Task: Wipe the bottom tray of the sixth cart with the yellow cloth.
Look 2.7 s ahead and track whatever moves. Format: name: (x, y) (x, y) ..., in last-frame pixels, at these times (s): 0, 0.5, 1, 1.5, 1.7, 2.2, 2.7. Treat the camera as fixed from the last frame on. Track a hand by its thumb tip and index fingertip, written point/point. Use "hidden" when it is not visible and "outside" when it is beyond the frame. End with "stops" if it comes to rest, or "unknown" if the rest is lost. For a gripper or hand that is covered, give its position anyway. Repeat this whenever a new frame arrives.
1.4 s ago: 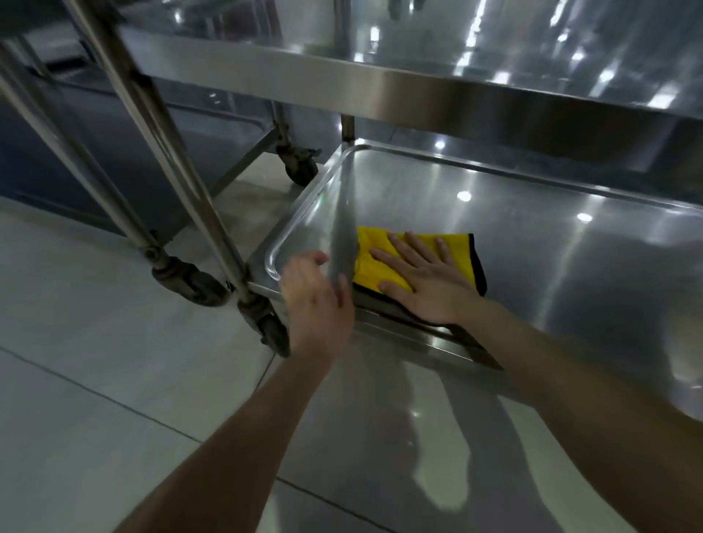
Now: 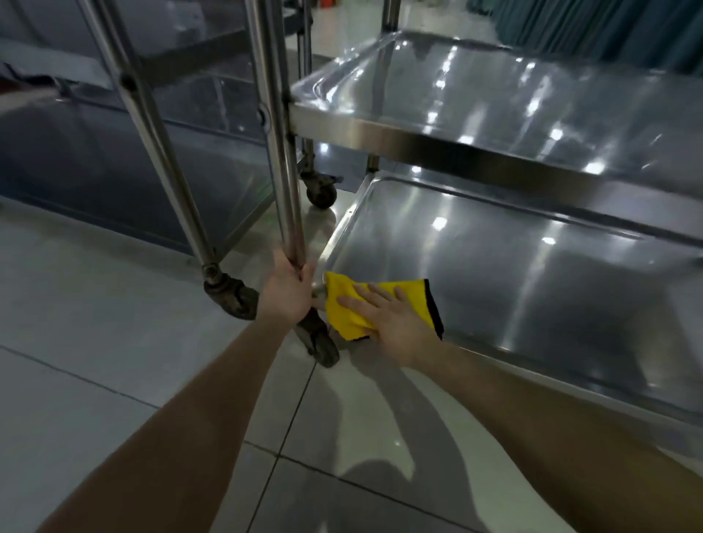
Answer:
yellow cloth with black trim: (380, 307) (269, 297) (233, 289) hidden hidden hidden outside
left hand: (311, 264)/(295, 255) (236, 287)/(261, 277) (230, 287)/(218, 288) unknown
right hand: (368, 329)/(341, 296) (269, 269)/(264, 261) (202, 247)/(234, 272) unknown

